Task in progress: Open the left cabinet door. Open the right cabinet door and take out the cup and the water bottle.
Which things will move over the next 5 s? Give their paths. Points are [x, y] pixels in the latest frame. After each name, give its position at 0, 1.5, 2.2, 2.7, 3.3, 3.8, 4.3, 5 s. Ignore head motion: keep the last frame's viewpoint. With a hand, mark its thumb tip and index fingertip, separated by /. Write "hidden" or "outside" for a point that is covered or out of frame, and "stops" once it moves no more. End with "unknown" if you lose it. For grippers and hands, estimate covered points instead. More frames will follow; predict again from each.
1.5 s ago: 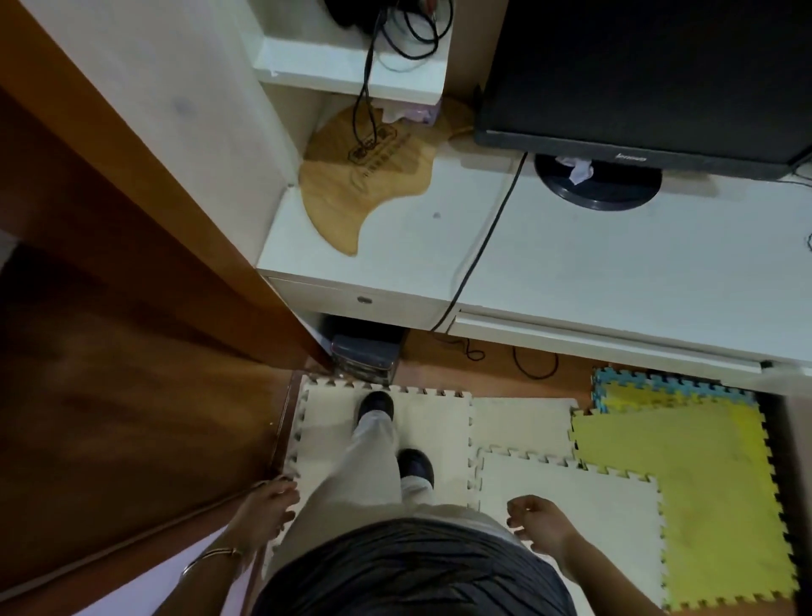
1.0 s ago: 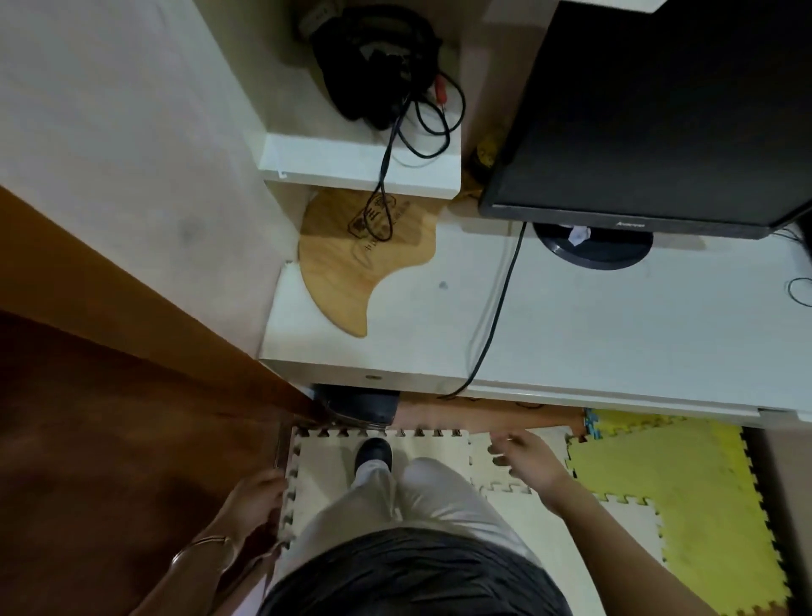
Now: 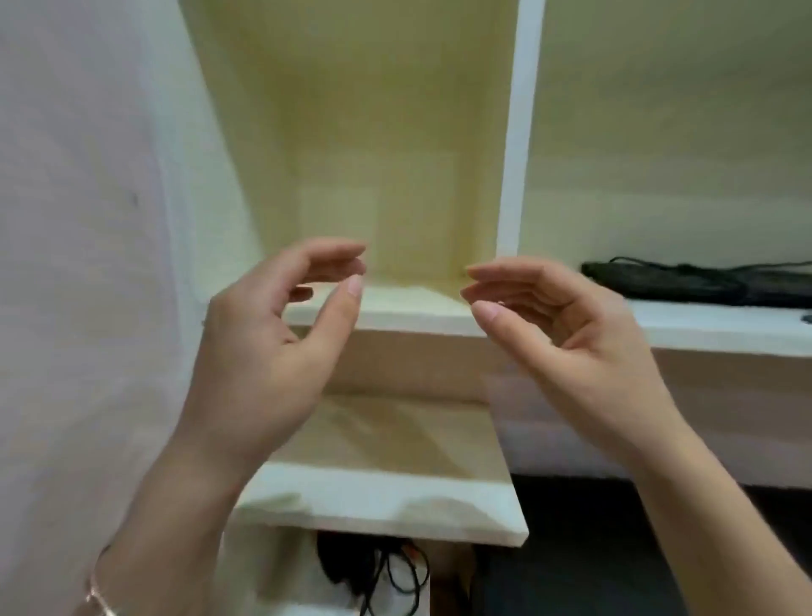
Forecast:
left hand: [367, 281]/[384, 252] outside unknown

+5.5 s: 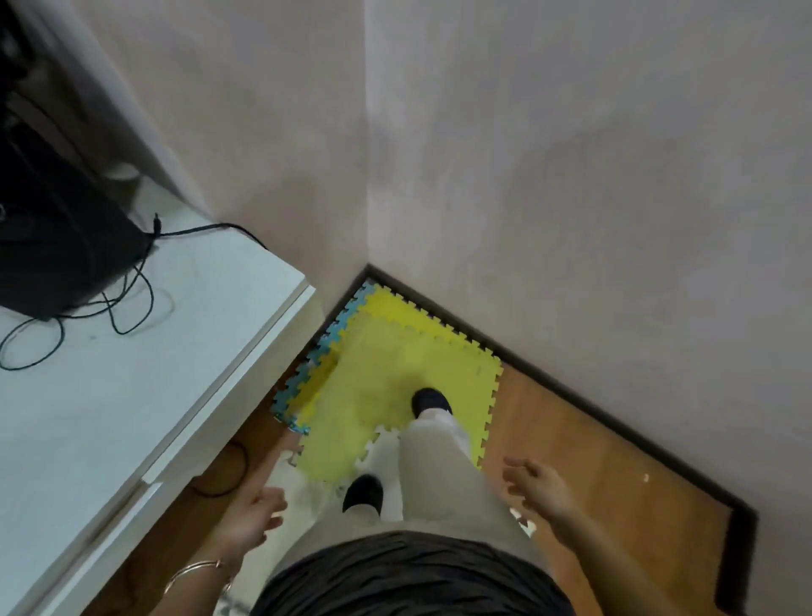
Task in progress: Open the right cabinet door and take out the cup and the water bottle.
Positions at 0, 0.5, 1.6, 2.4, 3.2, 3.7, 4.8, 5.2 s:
left hand: [279, 497]/[286, 501] [310, 425]/[316, 421] unknown
right hand: [508, 471]/[503, 465] [492, 315]/[494, 318] unknown

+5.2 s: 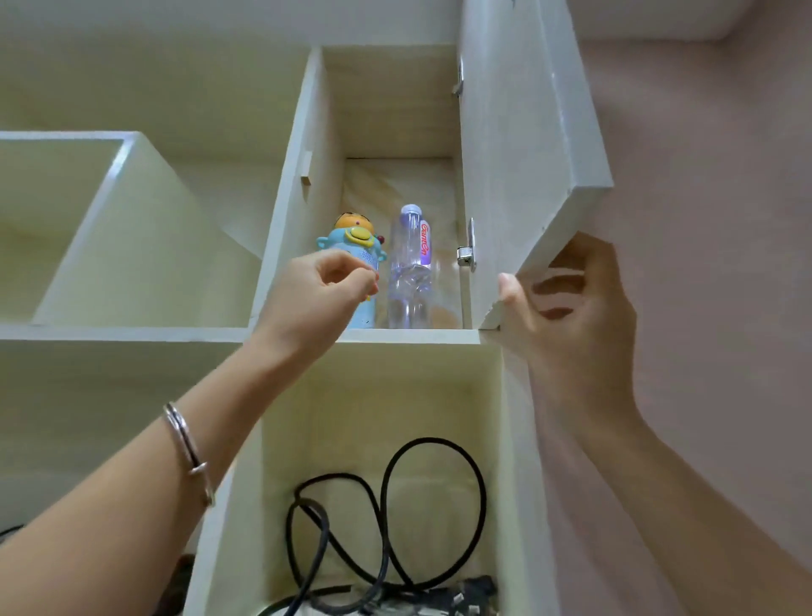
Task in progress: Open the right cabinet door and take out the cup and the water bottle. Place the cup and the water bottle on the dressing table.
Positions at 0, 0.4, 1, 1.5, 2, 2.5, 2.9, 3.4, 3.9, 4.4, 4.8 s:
white cabinet door with metal handle: [523, 140] [512, 166] [512, 166] [512, 166] [512, 166] hidden hidden hidden hidden hidden hidden
blue cartoon character cup: [355, 273] [355, 273] [347, 276] [341, 242] [159, 213] hidden hidden hidden hidden hidden hidden
clear plastic water bottle: [410, 271] [410, 271] [408, 272] [416, 263] [374, 232] outside hidden hidden hidden hidden hidden
left hand: [381, 274]/[386, 283] [312, 296]/[311, 275] [378, 300]/[337, 280] [374, 269]/[318, 223] [254, 253]/[146, 184] unknown
right hand: [501, 269]/[545, 248] [384, 310]/[388, 287] [384, 288]/[428, 255] [392, 275]/[433, 254] [337, 221]/[394, 194] outside unknown

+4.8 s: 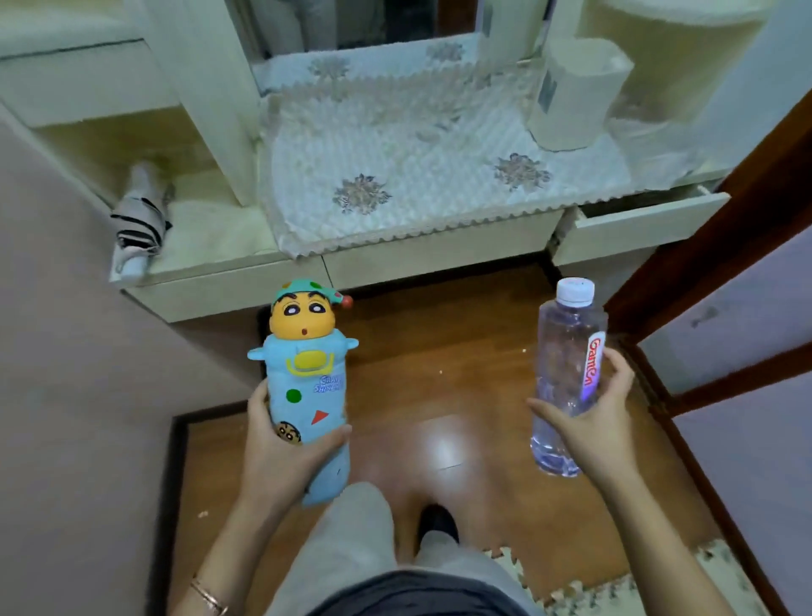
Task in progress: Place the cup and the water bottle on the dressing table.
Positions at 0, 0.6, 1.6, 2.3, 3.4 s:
blue cartoon character cup: [308, 394] [282, 236] [295, 123] [300, 143] [297, 141]
clear plastic water bottle: [567, 378] [450, 257] [357, 113] [360, 127] [361, 128]
left hand: [346, 434]/[291, 382] [313, 264]/[273, 227] [323, 146]/[286, 119] [321, 164]/[296, 141] [297, 198]/[295, 183]
right hand: [533, 404]/[588, 343] [423, 276]/[459, 224] [336, 134]/[349, 92] [348, 151]/[348, 118] [424, 216]/[432, 209]

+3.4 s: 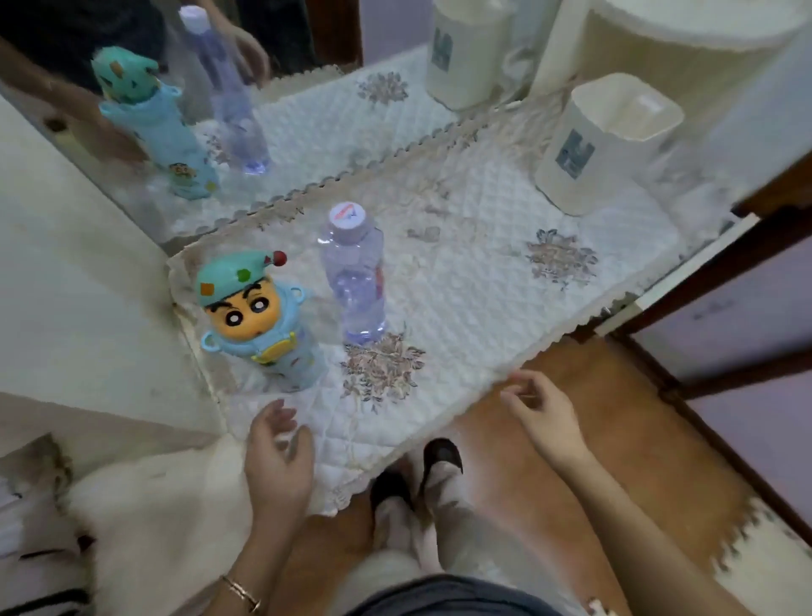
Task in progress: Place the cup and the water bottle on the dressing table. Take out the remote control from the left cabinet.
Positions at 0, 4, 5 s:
left hand: [301, 425]/[287, 399] outside unknown

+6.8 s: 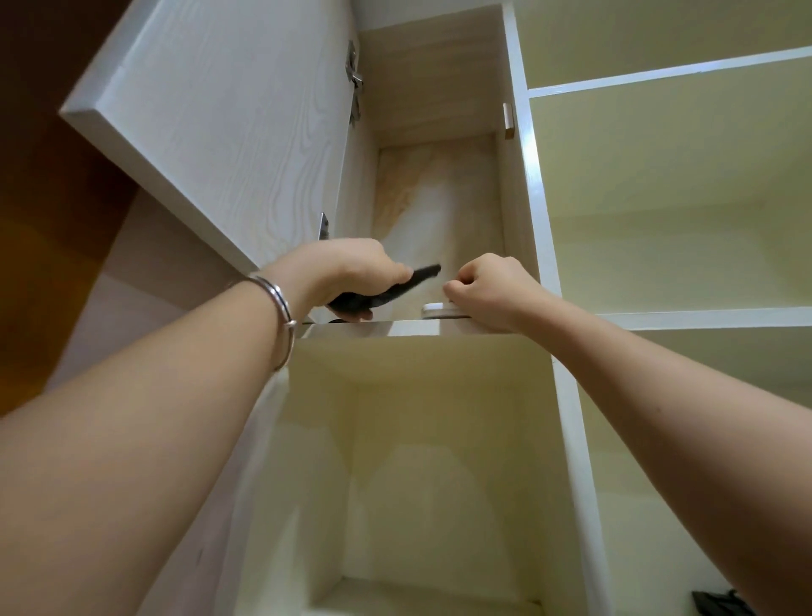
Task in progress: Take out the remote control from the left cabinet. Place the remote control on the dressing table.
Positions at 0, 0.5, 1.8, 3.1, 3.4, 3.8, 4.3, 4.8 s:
black remote control: [381, 292] [339, 285] outside hidden hidden hidden hidden hidden
white remote control: [444, 310] [443, 308] outside hidden hidden hidden hidden hidden
left hand: [409, 268]/[383, 292] [369, 297]/[358, 309] outside/[576, 607] unknown
right hand: [453, 282]/[476, 305] [406, 309]/[437, 311] outside/[767, 536] unknown

